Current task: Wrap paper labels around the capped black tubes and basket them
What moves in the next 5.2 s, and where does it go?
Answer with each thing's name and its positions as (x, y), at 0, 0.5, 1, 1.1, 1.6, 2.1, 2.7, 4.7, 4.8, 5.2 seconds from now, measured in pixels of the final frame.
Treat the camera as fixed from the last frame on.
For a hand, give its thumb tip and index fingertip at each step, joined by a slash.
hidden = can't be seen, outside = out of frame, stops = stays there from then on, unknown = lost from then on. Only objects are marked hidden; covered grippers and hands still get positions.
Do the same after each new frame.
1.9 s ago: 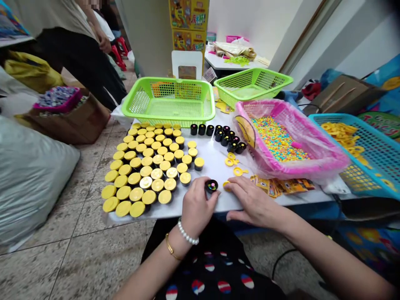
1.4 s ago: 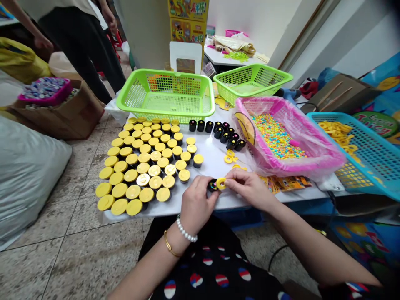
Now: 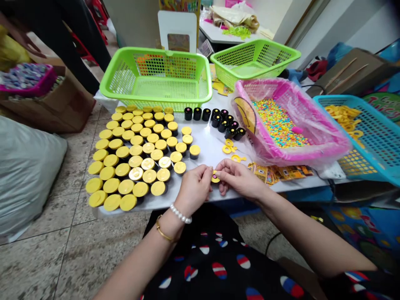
black tube: (214, 181) (214, 180) (214, 184) (214, 185) (214, 185) (218, 186) (217, 187) hidden (197, 172) (197, 172)
yellow plastic cap: (215, 178) (215, 177) (216, 183) (216, 184) (216, 184) (218, 182) (218, 183) hidden (198, 169) (198, 169)
left hand: (214, 170)/(212, 184) (214, 185)/(218, 172) (223, 188)/(217, 185) (223, 188)/(217, 185) (221, 190)/(216, 186) (219, 178)/(218, 184) (221, 190)/(222, 181) unknown
right hand: (212, 175)/(216, 173) (218, 173)/(216, 171) (213, 180)/(219, 177) (214, 179)/(220, 178) (213, 181)/(219, 179) (215, 175)/(221, 180) (230, 166)/(225, 171) (228, 134)/(223, 135) (229, 135)/(224, 135) (223, 155)/(222, 154)

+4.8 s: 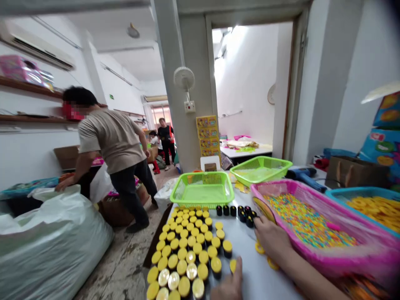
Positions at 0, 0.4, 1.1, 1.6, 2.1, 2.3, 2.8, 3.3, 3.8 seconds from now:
black tube: hidden (255, 243) (254, 284) (255, 284) (256, 286) (256, 286) (258, 289) (258, 294) hidden
yellow plastic cap: hidden hidden (274, 260) (275, 272) (277, 278) (273, 278) (273, 278) (256, 281) (261, 282)
left hand: (229, 277)/(236, 256) outside/(249, 266) (261, 290)/(255, 276) (264, 295)/(256, 280) (265, 297)/(256, 280) (265, 297)/(256, 280) outside/(259, 282) (265, 299)/(260, 285) (258, 278)/(266, 281)
right hand: (258, 225)/(255, 226) (257, 246)/(256, 245) (278, 266)/(278, 261) (277, 272)/(277, 271) (281, 284)/(264, 263) (277, 294)/(260, 267) (273, 284)/(265, 267) (259, 288)/(251, 274) (260, 287)/(248, 272)

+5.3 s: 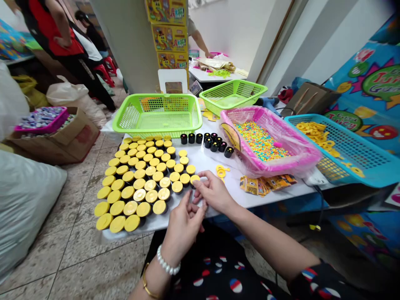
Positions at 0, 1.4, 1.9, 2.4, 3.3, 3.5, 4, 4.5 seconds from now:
black tube: (229, 152) (206, 200) (207, 198) (207, 199) hidden hidden (208, 202) (206, 203)
yellow plastic cap: (221, 173) (220, 173) (219, 184) (209, 193) (206, 200) stops
left hand: (206, 204)/(197, 191) (209, 204)/(207, 194) (210, 205)/(207, 194) (210, 206)/(210, 194) (207, 193)/(210, 200) (207, 194)/(209, 198) (210, 204)/(208, 192) (211, 206)/(210, 196)
right hand: (193, 181)/(196, 179) (218, 174)/(222, 169) (220, 178)/(214, 180) (212, 189)/(205, 190) (207, 193)/(208, 196) (207, 192)/(209, 195) (218, 197)/(215, 191) (203, 199)/(204, 193)

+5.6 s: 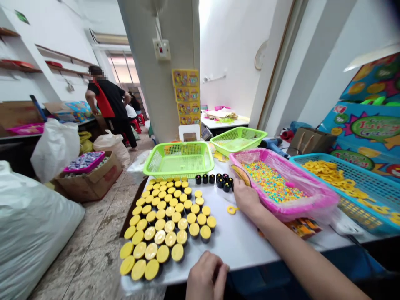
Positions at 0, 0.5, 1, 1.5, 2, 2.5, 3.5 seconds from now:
yellow plastic cap: (232, 210) (232, 210) (230, 217) (234, 224) (230, 244) stops
left hand: (221, 262)/(223, 271) (223, 267)/(222, 238) (223, 266)/(222, 248) (223, 251)/(223, 241) (228, 252)/(227, 239) (229, 254)/(226, 242) (236, 252)/(232, 240)
right hand: (239, 186)/(235, 183) (237, 251)/(230, 248) (233, 216)/(230, 215) (243, 226)/(238, 226) (234, 237)/(229, 236) (227, 238)/(232, 239) (230, 237)/(232, 236)

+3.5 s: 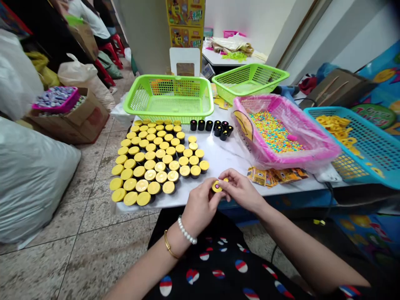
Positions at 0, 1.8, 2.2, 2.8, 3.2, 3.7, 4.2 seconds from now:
black tube: (216, 190) hidden (187, 182) stops
yellow plastic cap: (217, 187) hidden (187, 180) stops
black tube: (224, 135) hidden hidden hidden (233, 134) (221, 177) (220, 184)
right hand: (219, 181)/(221, 180) (140, 111)/(142, 106) (168, 100)/(169, 95) (231, 129)/(228, 127) (235, 134)/(233, 131) (227, 175)/(230, 169) unknown

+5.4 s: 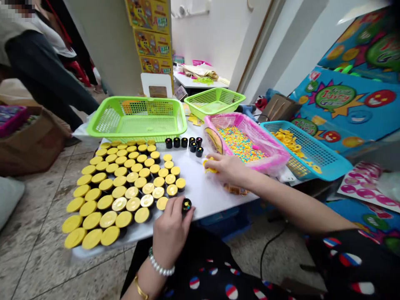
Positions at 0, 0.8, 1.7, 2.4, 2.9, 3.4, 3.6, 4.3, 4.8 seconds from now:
yellow plastic cap: hidden (209, 178) (203, 189) (192, 204) stops
left hand: (191, 207)/(186, 198) (196, 210)/(190, 199) (195, 211)/(191, 200) (191, 213)/(192, 204) (192, 211)/(195, 198) (194, 211)/(196, 198) (195, 211)/(196, 197) (195, 202)/(197, 203) (198, 209)/(195, 196)
right hand: (215, 170)/(207, 168) (209, 184)/(209, 181) (201, 194)/(200, 183) (192, 211)/(187, 204) (196, 205)/(187, 198) (198, 206)/(188, 201) (197, 206)/(188, 200) (196, 208)/(188, 203) (204, 210)/(193, 198)

